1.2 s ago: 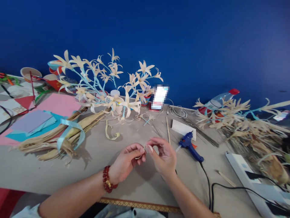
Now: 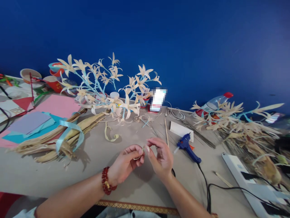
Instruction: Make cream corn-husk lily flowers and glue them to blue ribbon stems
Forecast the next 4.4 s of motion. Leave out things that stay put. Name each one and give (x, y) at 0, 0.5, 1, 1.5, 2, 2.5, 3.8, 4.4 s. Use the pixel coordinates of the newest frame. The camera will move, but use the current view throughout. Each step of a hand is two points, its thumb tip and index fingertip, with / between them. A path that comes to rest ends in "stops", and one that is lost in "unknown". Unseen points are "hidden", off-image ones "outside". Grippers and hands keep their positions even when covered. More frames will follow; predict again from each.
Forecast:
small corn-husk flower on thin stem: (143, 151) (143, 151) (144, 147) (143, 146) (144, 147) (144, 147) (143, 147) (140, 143)
left hand: (143, 150)/(141, 155) (143, 150)/(141, 155) (142, 149)/(141, 153) (140, 151)/(141, 153) (140, 153)/(142, 155) (140, 153)/(142, 155) (141, 150)/(141, 152) (139, 149)/(138, 147)
right hand: (148, 149)/(149, 142) (147, 148)/(147, 142) (154, 147)/(152, 145) (147, 151)/(145, 151) (146, 153)/(146, 153) (145, 153)/(146, 155) (147, 151)/(145, 149) (201, 145)/(196, 151)

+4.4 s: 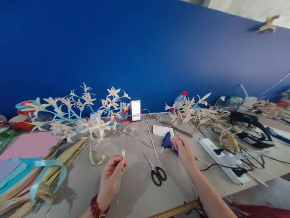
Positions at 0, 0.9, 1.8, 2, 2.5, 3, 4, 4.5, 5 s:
blue hot glue gun: (169, 142) (173, 139) (149, 173) (148, 172) (148, 173) (148, 173) (147, 174) (165, 146) (168, 148)
right hand: (174, 139)/(173, 145) (174, 143)/(172, 139) (145, 180)/(146, 180) (144, 178)/(147, 181) (145, 178)/(149, 180) (145, 178)/(149, 180) (148, 178)/(149, 179) (167, 151)/(167, 148) (169, 143)/(168, 142)

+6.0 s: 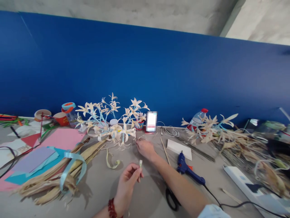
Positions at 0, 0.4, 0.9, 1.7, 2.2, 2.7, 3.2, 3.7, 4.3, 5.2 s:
small corn-husk flower on thin stem: (140, 164) (138, 162) (140, 164) (141, 166) (143, 168) (143, 168) (143, 168) (143, 168) stops
cream corn-husk petal: hidden (144, 158) (145, 165) (143, 169) (146, 170) stops
right hand: (138, 145)/(136, 145) (143, 157)/(144, 160) (147, 168)/(148, 169) (146, 168)/(147, 169) (146, 169)/(146, 171) (146, 169)/(145, 171) (147, 169)/(145, 169) (146, 170)/(144, 167) (146, 169)/(145, 170) (148, 172)/(147, 167)

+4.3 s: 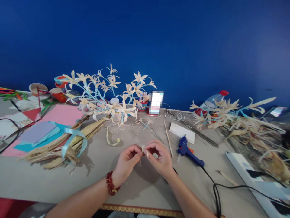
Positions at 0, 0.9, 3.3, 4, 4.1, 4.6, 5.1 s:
small corn-husk flower on thin stem: (143, 149) (145, 150) (126, 175) (135, 160) (133, 160) (132, 160) (131, 156)
cream corn-husk petal: (145, 152) (146, 153) (126, 185) (135, 166) (133, 165) (132, 165) (130, 162)
left hand: (143, 152)/(141, 156) (144, 152)/(144, 155) (120, 175)/(125, 179) (132, 161)/(132, 165) (130, 160)/(130, 165) (130, 161)/(131, 165) (130, 157)/(131, 159)

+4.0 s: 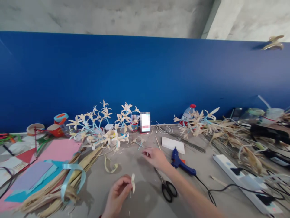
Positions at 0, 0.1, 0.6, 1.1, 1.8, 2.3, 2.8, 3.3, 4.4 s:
small corn-husk flower on thin stem: (133, 182) (131, 183) (131, 183) (128, 179) (136, 173) (136, 172) (138, 174) (136, 173) (133, 170)
cream corn-husk petal: (134, 188) (132, 188) (131, 188) (128, 184) (136, 178) (135, 176) (138, 176) (135, 174) (132, 172)
cream corn-husk petal: hidden hidden hidden (138, 162) (141, 174) (139, 172) (140, 175) (139, 175) hidden
left hand: (130, 184)/(131, 188) (128, 183)/(129, 188) (128, 184)/(130, 189) (127, 179)/(129, 182) (136, 176)/(136, 179) (137, 175)/(137, 177) (138, 176)/(138, 180) (138, 176)/(138, 180) (134, 173)/(134, 179)
right hand: (145, 156)/(142, 155) (139, 149)/(136, 148) (136, 149)/(135, 149) (140, 163)/(143, 164) (144, 168)/(147, 174) (142, 172)/(142, 172) (146, 177)/(139, 177) (147, 177)/(142, 176) (179, 165)/(179, 156)

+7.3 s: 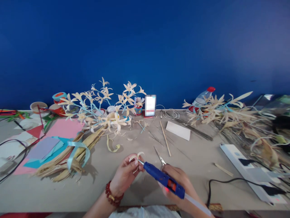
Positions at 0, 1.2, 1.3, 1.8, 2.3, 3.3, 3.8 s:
blue hot glue gun: (164, 179) (179, 176) (180, 175) (183, 143) stops
small corn-husk flower on thin stem: (137, 157) (137, 155) (136, 155) (135, 159) (134, 156) (129, 152) (133, 154)
cream corn-husk petal: (132, 158) (132, 157) (132, 157) (132, 162) (130, 157) (125, 155) (130, 157)
cream corn-husk petal: hidden hidden hidden hidden hidden (137, 131) (139, 155)
left hand: (139, 161)/(139, 164) (139, 159)/(139, 165) (139, 159)/(139, 165) (137, 162)/(136, 169) (136, 159)/(136, 164) (132, 156)/(132, 160) (136, 157)/(136, 160)

